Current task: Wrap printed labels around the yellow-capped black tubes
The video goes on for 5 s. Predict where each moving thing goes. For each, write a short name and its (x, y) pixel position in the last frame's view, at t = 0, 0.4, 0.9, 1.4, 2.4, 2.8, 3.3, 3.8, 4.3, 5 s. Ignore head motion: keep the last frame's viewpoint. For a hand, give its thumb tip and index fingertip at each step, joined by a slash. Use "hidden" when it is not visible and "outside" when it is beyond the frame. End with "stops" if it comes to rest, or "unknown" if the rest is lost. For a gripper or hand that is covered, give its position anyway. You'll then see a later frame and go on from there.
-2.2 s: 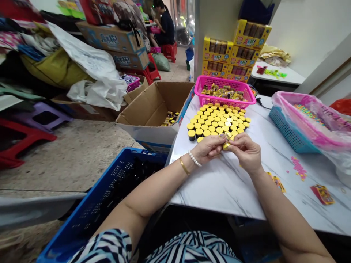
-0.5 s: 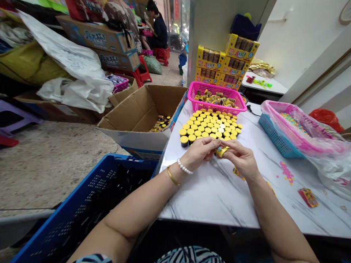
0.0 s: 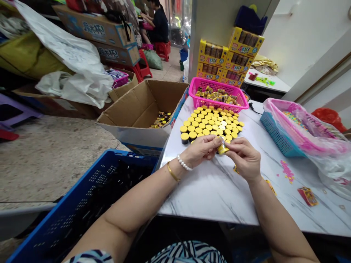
yellow-capped black tube with label: (222, 147) (224, 141) (221, 141) (224, 141) (227, 149) (237, 142) (223, 148) hidden hidden hidden
yellow printed label sleeve: hidden hidden hidden hidden hidden hidden hidden (239, 171) (237, 167) (212, 189)
yellow printed label sleeve: hidden hidden hidden hidden hidden hidden hidden (239, 171) (237, 167) (212, 190)
left hand: (224, 138)/(220, 147) (223, 138)/(223, 129) (226, 144)/(226, 143) (226, 147)/(227, 146) (231, 149)/(231, 156) (228, 142)/(229, 151) (229, 143)/(222, 155) (232, 145)/(225, 142) (230, 146)/(228, 145) (210, 180)/(207, 183)
right hand: (225, 152)/(227, 145) (228, 146)/(231, 142) (224, 149)/(226, 141) (226, 153)/(224, 150) (223, 155)/(228, 147) (232, 146)/(242, 140) (221, 153)/(223, 144) (230, 90)/(243, 83) (238, 166)/(237, 166) (217, 182)/(218, 170)

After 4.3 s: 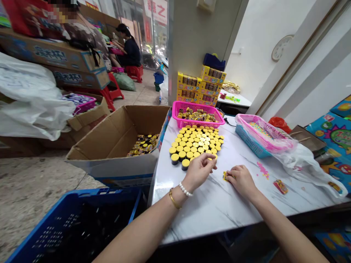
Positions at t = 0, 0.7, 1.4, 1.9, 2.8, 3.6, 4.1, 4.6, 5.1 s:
yellow printed label sleeve: (226, 176) (210, 200) (209, 202) (214, 222) (206, 217) (201, 211) (195, 206) (199, 208) (197, 213)
yellow printed label sleeve: (226, 176) (209, 199) (207, 201) (208, 197) stops
left hand: (218, 159)/(216, 158) (206, 193)/(204, 197) (205, 194)/(203, 195) (202, 210)/(201, 203) (205, 221)/(201, 218) (195, 225)/(197, 215) (194, 208)/(194, 220) (197, 207)/(198, 211) (194, 207)/(193, 212)
right hand: (226, 175)/(226, 175) (213, 194)/(212, 182) (210, 195)/(212, 196) (217, 210)/(215, 199) (212, 217)/(210, 222) (207, 209)/(204, 213) (207, 208)/(208, 197) (203, 215)/(205, 211) (201, 221)/(201, 222)

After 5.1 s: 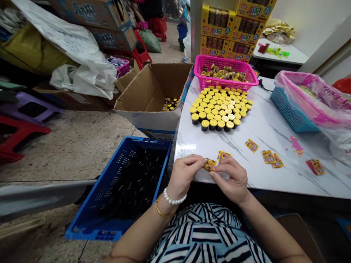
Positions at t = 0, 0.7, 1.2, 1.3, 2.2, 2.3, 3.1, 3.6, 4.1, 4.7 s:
yellow printed label sleeve: (210, 165) (211, 156) (216, 131) (214, 131) (216, 132) (215, 131) (222, 126) (226, 122) (224, 124) (221, 126)
left hand: (208, 159)/(207, 164) (210, 154)/(209, 156) (213, 127)/(211, 129) (212, 129)/(210, 131) (213, 130)/(214, 130) (213, 130)/(213, 129) (227, 128)/(226, 126) (225, 121)/(224, 120) (228, 124)/(227, 119) (229, 127)/(228, 119)
right hand: (213, 171)/(213, 172) (229, 125)/(233, 122) (229, 129)/(230, 124) (229, 131)/(229, 124) (228, 127)/(228, 124) (229, 127)/(229, 124) (230, 133)/(235, 122) (236, 130)/(234, 120) (232, 130)/(231, 123) (226, 131)/(227, 124)

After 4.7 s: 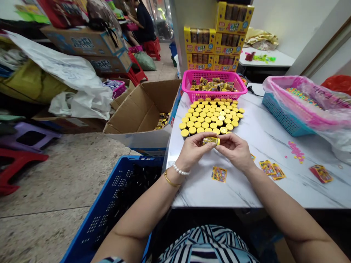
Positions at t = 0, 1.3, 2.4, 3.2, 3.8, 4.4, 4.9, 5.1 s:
yellow-capped black tube: (212, 142) (215, 139) (217, 146) (221, 105) hidden hidden hidden hidden
yellow printed label sleeve: (211, 141) (214, 138) (216, 145) (221, 105) hidden hidden hidden hidden
yellow printed label sleeve: (219, 174) (219, 174) (219, 174) (219, 174) (218, 172) (222, 145) stops
left hand: (218, 143)/(217, 133) (218, 142)/(216, 136) (216, 134)/(215, 152) (211, 132)/(217, 142) (213, 135)/(210, 141) (221, 149)/(218, 152) (215, 139)/(216, 146) (217, 140)/(217, 142)
right hand: (217, 146)/(217, 138) (218, 145)/(220, 138) (222, 149)/(224, 145) (220, 99)/(223, 96) (219, 173)/(219, 174) (219, 142)/(219, 134) (225, 137)/(224, 144) (224, 139)/(224, 145)

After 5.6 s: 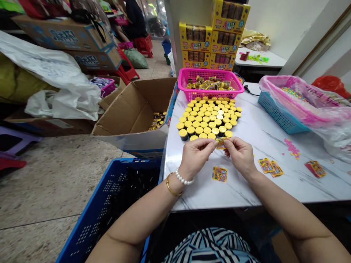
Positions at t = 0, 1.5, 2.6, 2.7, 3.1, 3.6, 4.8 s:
yellow-capped black tube: (229, 134) (233, 133) (226, 145) (226, 145) (231, 142) (223, 142) (215, 145)
yellow printed label sleeve: (221, 144) (214, 140) (215, 143) (214, 143) (221, 139) (212, 139) (215, 145)
left hand: (219, 142)/(218, 144) (215, 139)/(210, 140) (213, 141)/(210, 142) (214, 141)/(210, 142) (214, 136)/(213, 136) (218, 142)/(218, 139) (223, 147)/(220, 140)
right hand: (225, 140)/(224, 147) (237, 136)/(233, 129) (225, 150)/(228, 142) (224, 150)/(227, 142) (226, 148)/(231, 138) (227, 148)/(228, 134) (220, 152)/(221, 144)

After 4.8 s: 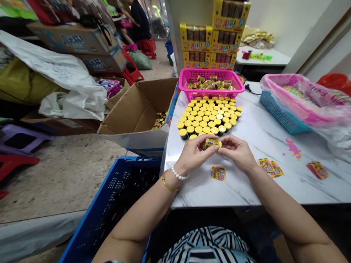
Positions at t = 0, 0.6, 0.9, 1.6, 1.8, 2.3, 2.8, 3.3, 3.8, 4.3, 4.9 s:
yellow printed label sleeve: (218, 172) (218, 172) (218, 172) (218, 172) (218, 172) (218, 172) (218, 172) (218, 172) (218, 172) (218, 172) (215, 137)
left hand: (220, 146)/(218, 138) (217, 140)/(213, 150) (219, 144)/(219, 141) (219, 148)/(219, 140) (219, 149)/(222, 141) (219, 143)/(216, 144) (215, 136)/(215, 150) (214, 134)/(213, 151) (207, 129)/(215, 149) (199, 126)/(201, 134) (220, 143)/(216, 144)
right hand: (217, 151)/(219, 143) (218, 153)/(216, 147) (217, 148)/(218, 146) (219, 145)/(219, 144) (220, 144)/(220, 145) (219, 144)/(219, 145) (221, 146)/(222, 143) (216, 154)/(217, 146) (215, 142)/(218, 138) (214, 132)/(214, 132) (218, 140)/(222, 132)

